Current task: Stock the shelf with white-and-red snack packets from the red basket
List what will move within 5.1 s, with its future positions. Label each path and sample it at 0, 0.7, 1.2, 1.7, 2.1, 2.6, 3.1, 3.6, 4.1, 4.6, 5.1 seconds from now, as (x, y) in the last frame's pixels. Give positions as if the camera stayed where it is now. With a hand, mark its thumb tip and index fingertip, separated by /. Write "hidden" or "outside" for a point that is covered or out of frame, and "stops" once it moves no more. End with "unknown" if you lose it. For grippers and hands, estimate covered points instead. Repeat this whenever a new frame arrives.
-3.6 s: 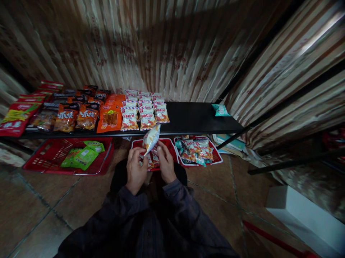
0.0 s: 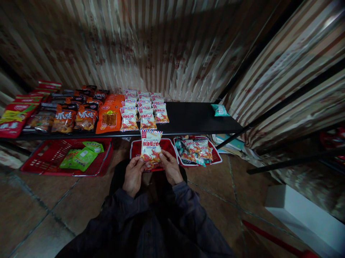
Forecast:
white-and-red snack packet: (151, 149) (157, 148) (164, 141) (170, 129) (169, 118) (166, 118) stops
left hand: (144, 159)/(142, 159) (153, 154)/(149, 155) (158, 151)/(155, 150) (165, 138)/(162, 137) (163, 131)/(161, 125) (162, 132)/(162, 125) (162, 132)/(164, 125) (163, 133)/(166, 123) stops
right hand: (160, 154)/(159, 150) (167, 155)/(167, 147) (172, 152)/(173, 145) (176, 138)/(176, 134) (175, 124)/(175, 122) (172, 123)/(172, 121) (170, 124)/(170, 121) (170, 122)/(174, 116) (168, 119)/(170, 115) stops

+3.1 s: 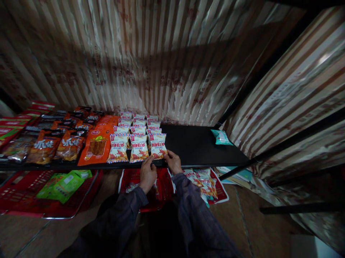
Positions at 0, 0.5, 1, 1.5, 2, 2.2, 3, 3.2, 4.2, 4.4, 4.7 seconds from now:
left hand: (154, 166)/(156, 157) (155, 167)/(159, 155) (157, 166)/(159, 154) (158, 165)/(159, 153) (157, 165)/(159, 153) (154, 166)/(157, 154) (117, 153)/(115, 144) (116, 151)/(115, 142) (119, 146)/(116, 138) stops
right hand: (164, 154)/(164, 150) (163, 153)/(168, 145) (161, 149)/(165, 143) (162, 149)/(164, 144) (160, 149)/(163, 144) (160, 149)/(166, 143) (117, 150)/(120, 142) (116, 147)/(119, 141) (118, 142)/(124, 135) stops

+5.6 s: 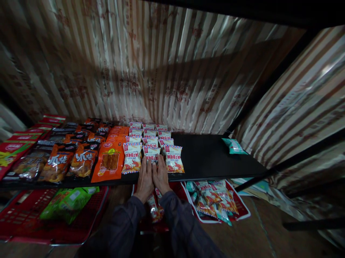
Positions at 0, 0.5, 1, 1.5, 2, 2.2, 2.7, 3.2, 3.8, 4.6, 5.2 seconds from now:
left hand: (151, 172)/(150, 159) (150, 174)/(150, 158) (151, 172)/(150, 157) (152, 171)/(149, 158) (166, 176)/(168, 164) (168, 175)/(170, 163) (170, 173)/(170, 161) (169, 171)/(167, 159) (168, 173)/(166, 160) (162, 167)/(160, 156) (163, 169)/(162, 158)
right hand: (154, 163)/(157, 155) (154, 155)/(157, 148) (154, 154)/(157, 147) (153, 155)/(157, 147) (184, 157)/(187, 151) (180, 155)/(182, 150) (176, 152)/(180, 147) (173, 152)/(176, 147) (173, 154)/(179, 148) (171, 154)/(176, 148) (171, 156)/(176, 149)

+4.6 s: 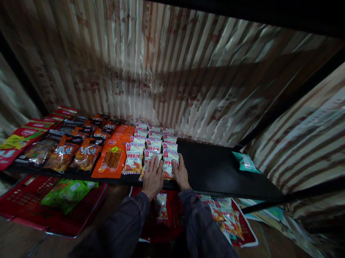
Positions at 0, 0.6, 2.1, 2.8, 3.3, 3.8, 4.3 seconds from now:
left hand: (164, 173)/(163, 161) (165, 175)/(165, 163) (111, 158)/(113, 150) (113, 160)/(115, 151) (112, 158)/(113, 149) (116, 149)/(115, 142) (116, 149)/(115, 142)
right hand: (175, 160)/(181, 155) (175, 163)/(181, 156) (106, 170)/(111, 159) (109, 170)/(115, 161) (112, 157)/(121, 152) (113, 153)/(119, 149) (114, 153)/(119, 148)

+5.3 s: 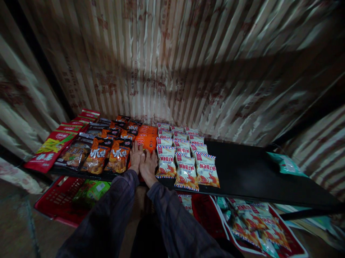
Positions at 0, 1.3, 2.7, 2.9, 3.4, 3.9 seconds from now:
right hand: (144, 155)/(147, 150) (146, 148)/(152, 144) (143, 147)/(147, 144) (148, 145)/(153, 142) stops

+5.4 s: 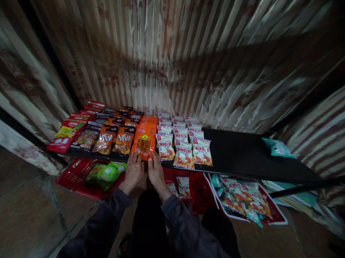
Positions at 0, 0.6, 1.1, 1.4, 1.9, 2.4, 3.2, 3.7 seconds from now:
left hand: (142, 163)/(141, 154) (141, 165)/(140, 155) (162, 160)/(158, 152) (170, 151)/(162, 143) (172, 152)/(164, 143) (166, 150)/(163, 142) stops
right hand: (150, 158)/(151, 152) (150, 160)/(150, 154) (185, 172)/(185, 162) (182, 164)/(185, 155) (178, 163)/(183, 152) (185, 160)/(184, 149) (180, 152)/(187, 140) (178, 150)/(186, 140)

